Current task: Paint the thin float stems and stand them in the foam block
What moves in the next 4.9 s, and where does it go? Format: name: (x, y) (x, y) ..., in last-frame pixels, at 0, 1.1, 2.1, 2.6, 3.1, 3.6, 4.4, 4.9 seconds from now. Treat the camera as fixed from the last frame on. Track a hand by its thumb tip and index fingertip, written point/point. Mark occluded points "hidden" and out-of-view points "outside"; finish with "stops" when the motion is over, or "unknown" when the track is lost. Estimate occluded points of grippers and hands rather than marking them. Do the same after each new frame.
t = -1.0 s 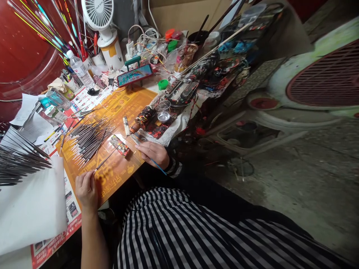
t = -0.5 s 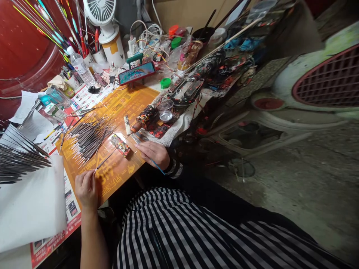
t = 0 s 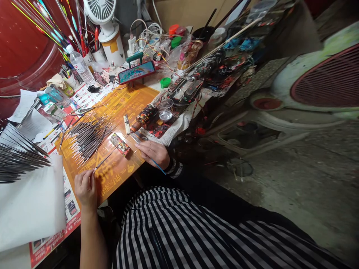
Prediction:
blue-handled paintbrush: (151, 159) (190, 108) (202, 107) (217, 108) (140, 178) (135, 172) stops
right hand: (141, 153)/(134, 146) (173, 107)/(169, 114) (182, 107)/(175, 113) (194, 105)/(186, 111) (134, 173)/(124, 170) (130, 167)/(123, 164) stops

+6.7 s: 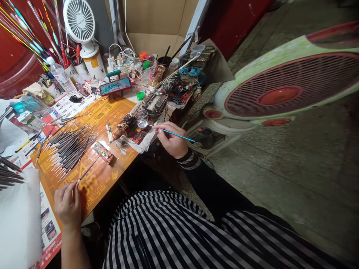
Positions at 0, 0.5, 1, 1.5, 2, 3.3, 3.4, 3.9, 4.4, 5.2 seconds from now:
blue-handled paintbrush: (172, 133) (177, 141) (124, 177) (120, 177) (121, 177) (122, 180) (122, 180) (108, 206) stops
left hand: (77, 185)/(77, 183) (78, 186)/(78, 183) (78, 188)/(79, 184) (79, 188)/(79, 184) (79, 188)/(79, 184) (79, 189)/(80, 184) (79, 189)/(80, 184) (81, 189)/(84, 186) stops
right hand: (159, 129)/(153, 130) (163, 136)/(155, 135) (117, 173)/(110, 169) (115, 174)/(106, 170) (115, 174)/(106, 170) (115, 175)/(106, 172) (115, 176)/(106, 173) (102, 201)/(89, 202) stops

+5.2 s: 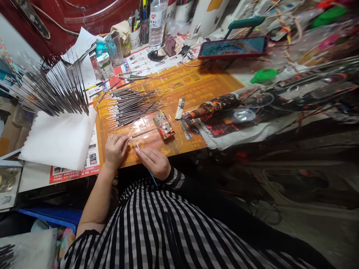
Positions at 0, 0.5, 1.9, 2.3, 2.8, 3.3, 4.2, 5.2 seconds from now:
blue-handled paintbrush: (146, 164) (146, 163) (150, 172) (150, 171) (150, 170) (151, 168) (191, 157) (187, 134)
thin dark float stem: (142, 134) (142, 134) (107, 121) (79, 99) (85, 100) hidden hidden hidden
thin dark float stem: hidden hidden hidden hidden hidden hidden (126, 126) (140, 127)
left hand: (128, 140)/(129, 139) (128, 140)/(129, 139) (98, 133)/(101, 133) (83, 120)/(83, 121) (86, 122)/(88, 123) (111, 132)/(111, 132) (116, 132)/(117, 133) (127, 135)/(128, 134)
right hand: (142, 158)/(135, 151) (142, 159)/(133, 151) (143, 164)/(137, 160) (143, 164)/(137, 160) (143, 164)/(136, 159) (144, 162)/(136, 156) (177, 149)/(177, 138) (182, 131)/(183, 115)

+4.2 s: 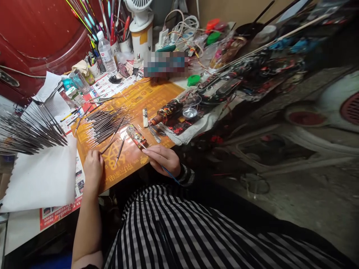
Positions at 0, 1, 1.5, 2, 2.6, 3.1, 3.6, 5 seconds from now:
blue-handled paintbrush: (160, 164) (153, 144) (153, 143) (168, 149) (166, 148) (159, 161) (152, 161) (152, 161)
thin dark float stem: (108, 147) (118, 146) (118, 147) (119, 146) (119, 147) stops
left hand: (100, 155)/(101, 155) (108, 156)/(109, 155) (107, 158)/(107, 155) (108, 158)/(109, 155) stops
right hand: (150, 159)/(144, 151) (149, 142)/(143, 131) (148, 140)/(142, 128) (159, 145)/(154, 137) (158, 145)/(151, 136) (149, 155)/(144, 147) (145, 155)/(139, 149) (145, 155)/(138, 150)

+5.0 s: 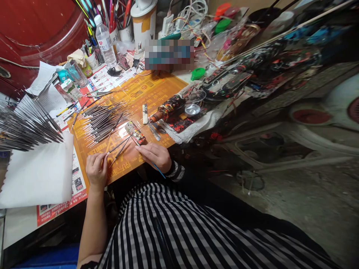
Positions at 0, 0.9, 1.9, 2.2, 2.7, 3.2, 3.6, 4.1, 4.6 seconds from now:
blue-handled paintbrush: (150, 159) (135, 178) (129, 179) (128, 179) (130, 179) (129, 179) (129, 179) (129, 178) (135, 185)
left hand: (106, 157)/(107, 154) (107, 157)/(109, 156) (109, 158)/(110, 158) (108, 159)/(109, 158) (109, 159)/(109, 158) (109, 159)/(110, 158) (109, 159)/(110, 158) (109, 159)/(110, 158) (99, 160)/(101, 159)
right hand: (143, 153)/(136, 148) (129, 171)/(119, 167) (124, 173)/(114, 169) stops

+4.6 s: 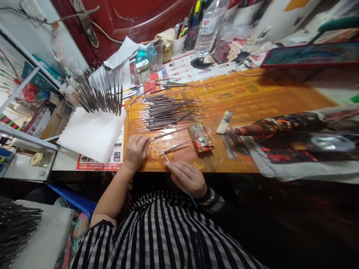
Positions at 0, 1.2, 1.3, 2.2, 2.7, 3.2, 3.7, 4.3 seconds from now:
blue-handled paintbrush: (180, 179) (180, 181) (180, 181) (187, 183) (191, 181) (192, 180) (189, 180) (189, 180)
thin dark float stem: (167, 134) (115, 100) (116, 100) hidden hidden hidden hidden hidden
white foam block: (93, 132) (93, 132) (93, 132) (94, 132) (94, 136) stops
left hand: (149, 140)/(149, 140) (113, 119)/(114, 119) (113, 119)/(114, 119) (96, 143)/(100, 136) (105, 162)/(101, 147) (113, 156)/(107, 145) (102, 119)/(105, 119) (103, 116)/(104, 115)
right hand: (171, 170)/(166, 163) (171, 171)/(166, 164) (171, 171)/(166, 165) (175, 171)/(170, 166) (178, 171)/(174, 166) stops

